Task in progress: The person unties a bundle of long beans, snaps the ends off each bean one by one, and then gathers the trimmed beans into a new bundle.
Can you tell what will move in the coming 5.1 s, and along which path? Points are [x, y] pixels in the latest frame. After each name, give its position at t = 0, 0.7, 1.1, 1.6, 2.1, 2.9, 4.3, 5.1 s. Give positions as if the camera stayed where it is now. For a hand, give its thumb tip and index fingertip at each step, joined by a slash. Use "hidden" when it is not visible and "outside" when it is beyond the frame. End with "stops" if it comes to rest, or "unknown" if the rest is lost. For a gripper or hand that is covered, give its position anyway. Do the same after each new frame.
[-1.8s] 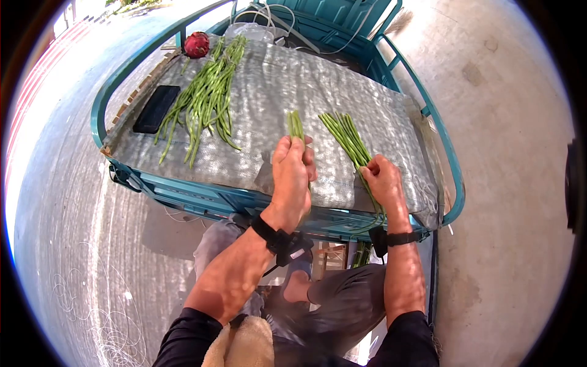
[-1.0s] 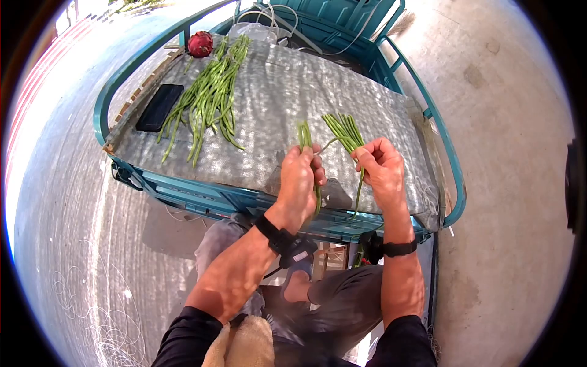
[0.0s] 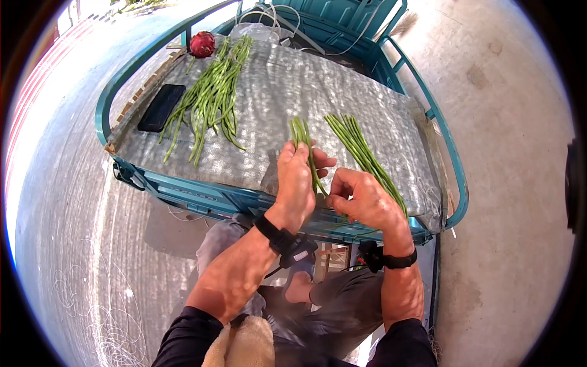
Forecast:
bunch of green long beans: [309, 161] [319, 157] [311, 159] [311, 162] [320, 171] [311, 163] [314, 162] [316, 168]
single green long bean: hidden hidden hidden [371, 172] [368, 165] [328, 190] [332, 192] hidden
left hand: [303, 143]/[312, 142] [314, 138]/[325, 137] [310, 140]/[318, 142] [310, 144]/[318, 146] [317, 152]/[327, 155] [301, 144]/[310, 144] [306, 141]/[317, 141] [312, 143]/[319, 151]
right hand: [333, 202]/[340, 197] [342, 186]/[345, 183] [377, 170]/[382, 167] [372, 174]/[377, 172] [366, 155]/[373, 157] [341, 206]/[346, 200] [343, 208]/[348, 199] [374, 179]/[378, 176]

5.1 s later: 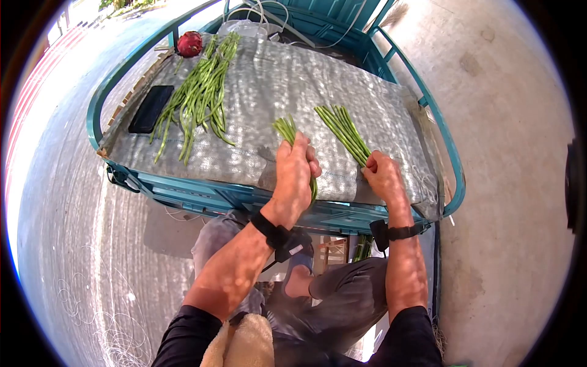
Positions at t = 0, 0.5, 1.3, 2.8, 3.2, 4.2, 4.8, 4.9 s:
single green long bean: [364, 167] [359, 164] [354, 149] [331, 187] stops
left hand: [299, 134]/[307, 141] [302, 138]/[309, 146] [305, 145]/[318, 151] [296, 134]/[311, 136] [296, 136]/[310, 134] [295, 134]/[309, 131] [294, 135]/[309, 136] [295, 136]/[310, 136]
right hand: [367, 169]/[371, 165] [363, 169]/[366, 166] [349, 147]/[348, 152] [342, 197]/[345, 199] [346, 197]/[346, 200] [345, 196]/[345, 205] stops

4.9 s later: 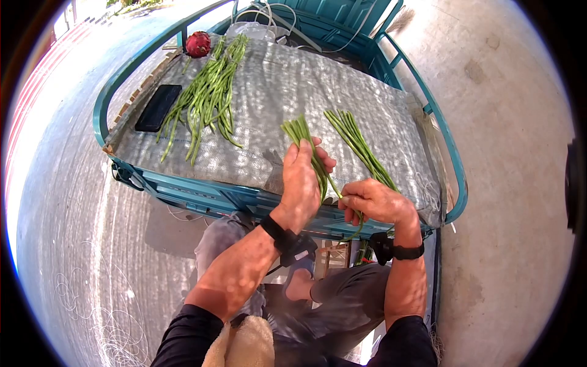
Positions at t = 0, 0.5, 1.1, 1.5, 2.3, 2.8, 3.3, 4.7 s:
single green long bean: hidden hidden [372, 169] [378, 163] [324, 188] [323, 194] [322, 197] hidden
left hand: [302, 140]/[318, 141] [305, 139]/[321, 142] [313, 141]/[326, 145] [313, 146]/[323, 148] [304, 145]/[316, 145] [297, 142]/[309, 142] [296, 141]/[307, 140] [319, 149]/[316, 153]
right hand: [346, 200]/[346, 208] [342, 199]/[345, 196] [373, 171]/[378, 168] [378, 159]/[381, 160] [339, 206]/[344, 197] [345, 217]/[349, 209] [346, 222]/[348, 213] [373, 169]/[375, 167]

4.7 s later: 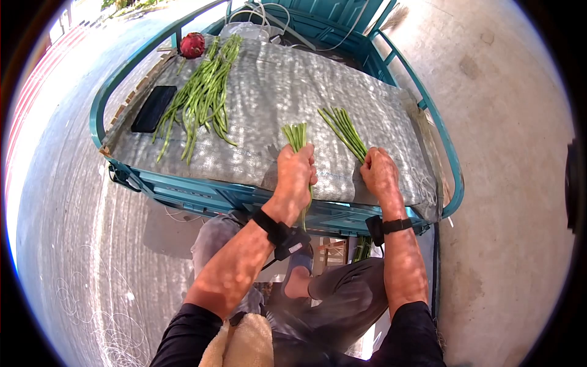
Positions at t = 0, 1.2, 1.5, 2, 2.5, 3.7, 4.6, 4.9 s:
single green long bean: [365, 162] [363, 151] [344, 164] [360, 151] [341, 173] [327, 184] stops
left hand: [313, 145]/[309, 149] [306, 143]/[312, 147] [302, 141]/[315, 144] [300, 144]/[310, 148] [300, 143]/[309, 143] [285, 132]/[297, 132] [294, 130]/[302, 132] [294, 132]/[302, 133]
right hand: [367, 165]/[369, 162] [359, 147]/[360, 147] [341, 164]/[342, 160] [358, 144]/[358, 142] [347, 172]/[344, 167] [334, 192]/[335, 195] stops

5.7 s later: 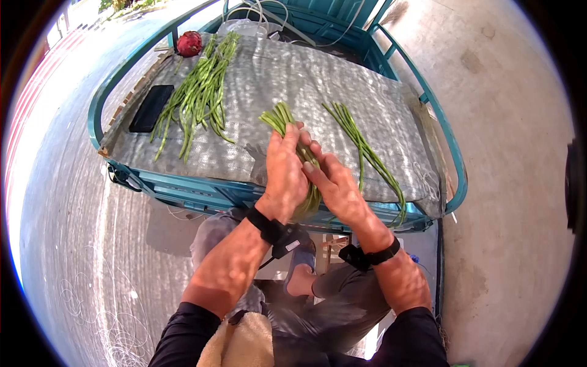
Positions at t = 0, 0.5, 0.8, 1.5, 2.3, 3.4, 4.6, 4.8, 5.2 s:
bunch of green long beans: [305, 158] [310, 160] [316, 160] [309, 159] [308, 162] [306, 174] [301, 167] stops
single green long bean: hidden hidden hidden hidden hidden [364, 161] [328, 168] [318, 175] [342, 155]
left hand: [291, 126]/[299, 127] [290, 115]/[309, 123] [287, 108]/[322, 113] [299, 116]/[310, 123] [285, 110]/[302, 115] [302, 133]/[312, 147] [289, 132]/[302, 139] [289, 135]/[302, 139] [293, 137]/[305, 141]
right hand: [307, 167]/[311, 159] [315, 160]/[303, 175] [329, 156]/[313, 179] [314, 164]/[306, 187] [316, 164]/[306, 188] [362, 159]/[368, 162] [332, 176]/[331, 168] [328, 183]/[328, 177] [340, 152]/[341, 142]

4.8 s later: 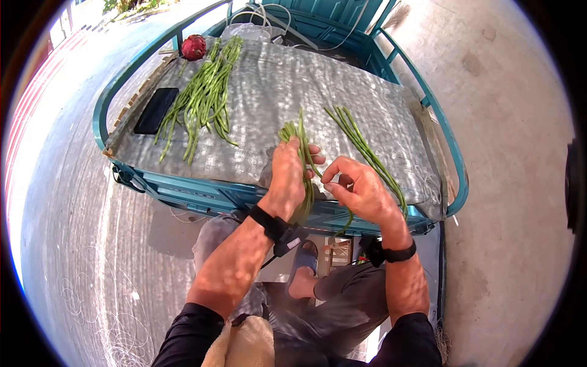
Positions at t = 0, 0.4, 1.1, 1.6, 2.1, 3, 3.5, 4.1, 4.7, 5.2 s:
bunch of green long beans: [305, 170] [305, 172] [303, 171] [301, 171] [302, 170] [323, 169] [324, 171] [311, 174] stops
single green long bean: [322, 178] [345, 158] [312, 185] [308, 189] [307, 185] hidden hidden hidden hidden hidden
single green long bean: hidden hidden hidden hidden hidden hidden hidden [370, 161] [361, 158] [356, 156]
left hand: [293, 138]/[306, 142] [297, 141]/[309, 144] [284, 137]/[298, 142] [286, 137]/[299, 141] [289, 135]/[302, 140] [321, 142]/[331, 152] [329, 148]/[334, 157] [311, 143]/[320, 151] [323, 144]/[324, 151] [315, 144]/[318, 152]
right hand: [332, 185]/[332, 180] [343, 156]/[345, 146] [322, 196]/[322, 186] [324, 207]/[322, 196] [325, 203]/[324, 193] [332, 161]/[336, 163] [334, 163]/[338, 164] [370, 162]/[376, 160] [365, 160]/[366, 158] [355, 154]/[351, 160]

